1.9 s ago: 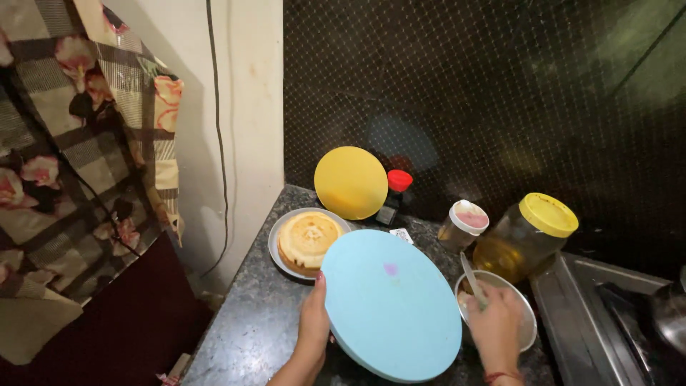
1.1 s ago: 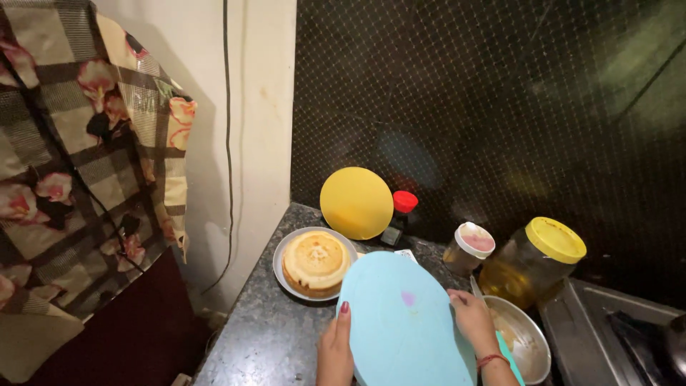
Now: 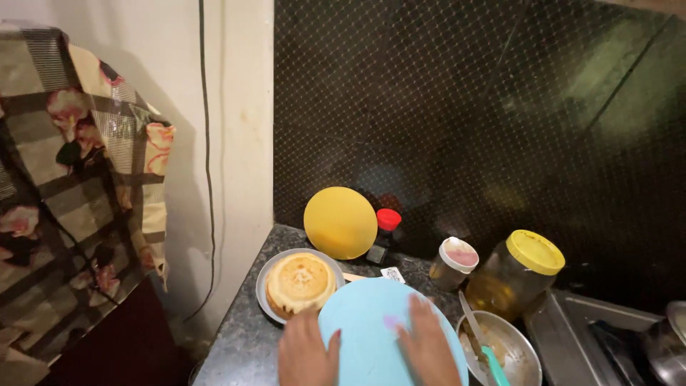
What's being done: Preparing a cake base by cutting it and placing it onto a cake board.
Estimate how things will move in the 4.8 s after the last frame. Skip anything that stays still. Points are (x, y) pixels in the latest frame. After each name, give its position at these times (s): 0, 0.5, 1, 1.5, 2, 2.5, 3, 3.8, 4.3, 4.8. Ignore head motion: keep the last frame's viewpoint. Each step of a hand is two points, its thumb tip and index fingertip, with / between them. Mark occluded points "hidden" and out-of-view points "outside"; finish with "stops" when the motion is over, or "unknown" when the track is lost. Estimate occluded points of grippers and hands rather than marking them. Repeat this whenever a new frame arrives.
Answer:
round gold cake board: (341, 223) (341, 223) (341, 223) (341, 223) (341, 223) (341, 223) (341, 223) (341, 223) (332, 208) (352, 216)
left hand: (340, 333)/(313, 306) (351, 322)/(334, 292) (341, 324)/(330, 295) (344, 323)/(333, 295) (344, 324)/(333, 294) (345, 323)/(335, 295) (344, 323)/(335, 295) (338, 321)/(330, 297) unknown
right hand: (402, 327)/(416, 299) (354, 331)/(356, 294) (411, 302)/(434, 282) (403, 318)/(426, 293) (409, 318)/(431, 293) (426, 345)/(441, 315) (428, 350)/(442, 320) (409, 290)/(400, 279) (363, 199)/(368, 188) (378, 199)/(380, 197)

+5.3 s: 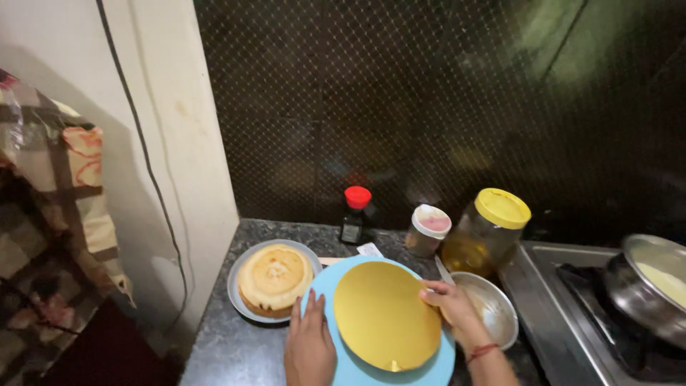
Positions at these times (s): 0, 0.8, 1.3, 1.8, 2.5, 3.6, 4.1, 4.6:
round gold cake board: (387, 315) (373, 321) (376, 322) (379, 323) (378, 322) (374, 324) (374, 325) (376, 308)
left hand: (322, 321)/(320, 296) (333, 323)/(323, 300) (333, 322)/(325, 299) (333, 321)/(325, 300) (332, 319)/(325, 298) (368, 329)/(357, 297) (366, 329)/(357, 298) (347, 328)/(343, 304)
right hand: (422, 292)/(416, 284) (388, 321)/(403, 287) (408, 297)/(410, 278) (419, 291)/(414, 287) (426, 297)/(432, 293) (392, 325)/(411, 295) (383, 353)/(384, 316) (385, 255)/(389, 246)

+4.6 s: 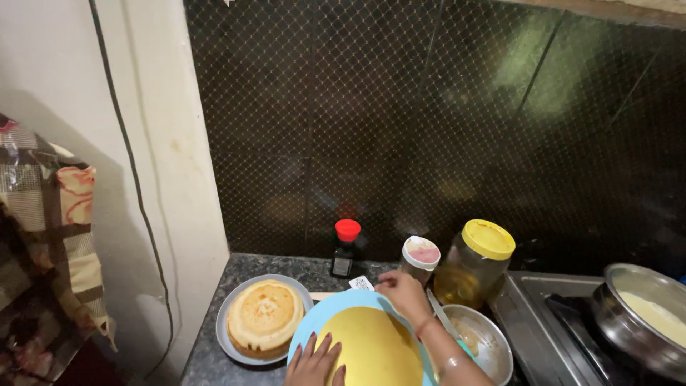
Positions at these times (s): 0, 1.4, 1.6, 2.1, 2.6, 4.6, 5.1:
white birthday cake topper: (361, 284) (420, 246) (420, 249) (334, 316) (344, 346) (330, 348) (330, 355)
flat wooden stick: (322, 296) (322, 296) (322, 296) (322, 296) (322, 303) (410, 275) (426, 263)
left hand: (340, 368)/(336, 342) (336, 355)/(337, 345) (340, 358)/(337, 342) (330, 321)/(340, 316) (342, 351)/(351, 346) (319, 344)/(333, 340) (322, 353)/(331, 352)
right hand: (378, 289)/(382, 280) (426, 238)/(423, 232) (419, 244)/(410, 238) (331, 290)/(322, 287) (328, 302)/(325, 293) (414, 237)/(417, 230) (303, 301)/(305, 299)

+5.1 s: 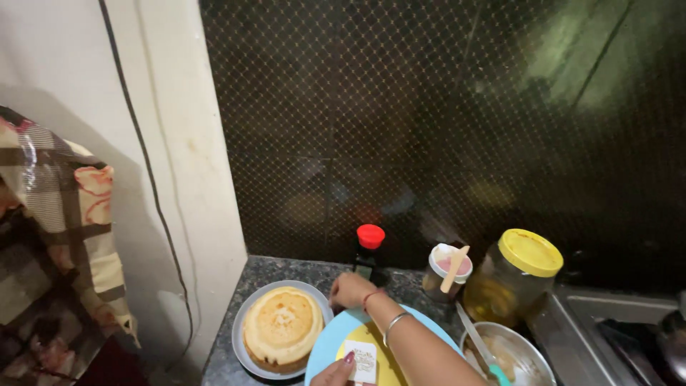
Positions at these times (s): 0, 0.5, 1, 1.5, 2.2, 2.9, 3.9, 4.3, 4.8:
light blue cake turntable: (381, 357) (381, 357) (381, 357) (404, 375) (412, 373) stops
grey plate with sponge cake: (283, 328) (299, 317) (300, 301) stops
white birthday cake topper: (360, 362) (371, 367) (367, 366) (357, 344) (375, 353) (397, 362) (391, 371) (390, 379) (387, 382)
left hand: (352, 359)/(361, 358) (345, 354)/(351, 351) (362, 364)/(368, 362) (357, 344)/(364, 340) (358, 350)/(375, 348) (385, 358)/(400, 356) (366, 346)/(394, 356) stops
right hand: (332, 304)/(334, 301) (344, 294)/(346, 291) (364, 286)/(362, 278) outside outside/(410, 360) (411, 375)/(414, 343) (409, 382)/(406, 351) outside/(401, 354) (408, 385)/(399, 361)

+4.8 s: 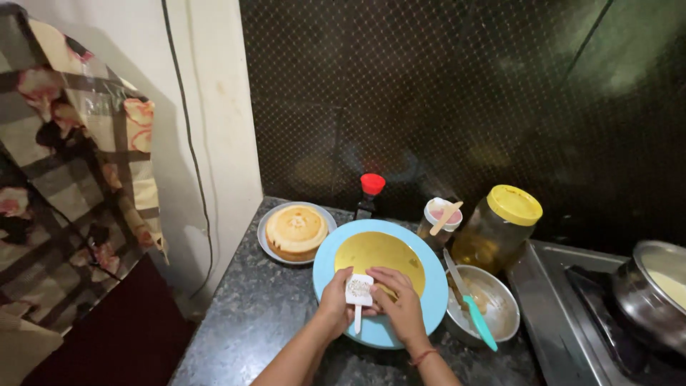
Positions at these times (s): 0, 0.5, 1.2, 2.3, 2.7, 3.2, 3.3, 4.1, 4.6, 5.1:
white birthday cake topper: (359, 291) (360, 290) (362, 295) (365, 280) (386, 258) (392, 290) (385, 301) (442, 222) (448, 221) (448, 225)
white birthday cake topper: hidden hidden hidden (357, 298) (360, 297) (354, 292) (353, 291) (340, 308) (346, 307) (352, 306)
left hand: (347, 268)/(369, 277) (350, 266)/(374, 283) (357, 273)/(376, 293) (351, 271)/(374, 279) (351, 275)/(376, 289) (358, 274)/(376, 289) (369, 284)/(375, 289) (348, 295)/(354, 294) unknown
right hand: (374, 288)/(370, 273) (382, 287)/(379, 279) (376, 293)/(378, 287) (377, 267)/(376, 271) (403, 252)/(403, 251) (407, 279)/(407, 280) (395, 287)/(396, 289) (459, 228)/(454, 226) (459, 225)/(459, 225) (452, 229)/(460, 223)

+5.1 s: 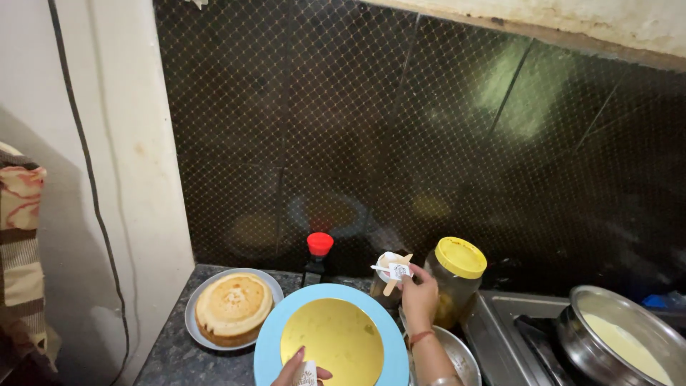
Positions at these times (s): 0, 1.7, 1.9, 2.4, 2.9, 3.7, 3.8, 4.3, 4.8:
round gold cake board: (332, 344) (329, 341) (331, 344) (350, 310) (326, 316) (284, 304) (278, 298) (253, 274) (252, 282)
white birthday cake topper: (305, 374) (336, 259) stops
right hand: (403, 275)/(410, 267) (355, 319)/(362, 303) (360, 314)/(370, 309) (390, 287)/(385, 284) (378, 305)/(370, 301) (375, 322)/(390, 304) (373, 320)/(387, 302) (372, 328)/(384, 309) (373, 326)/(383, 307)

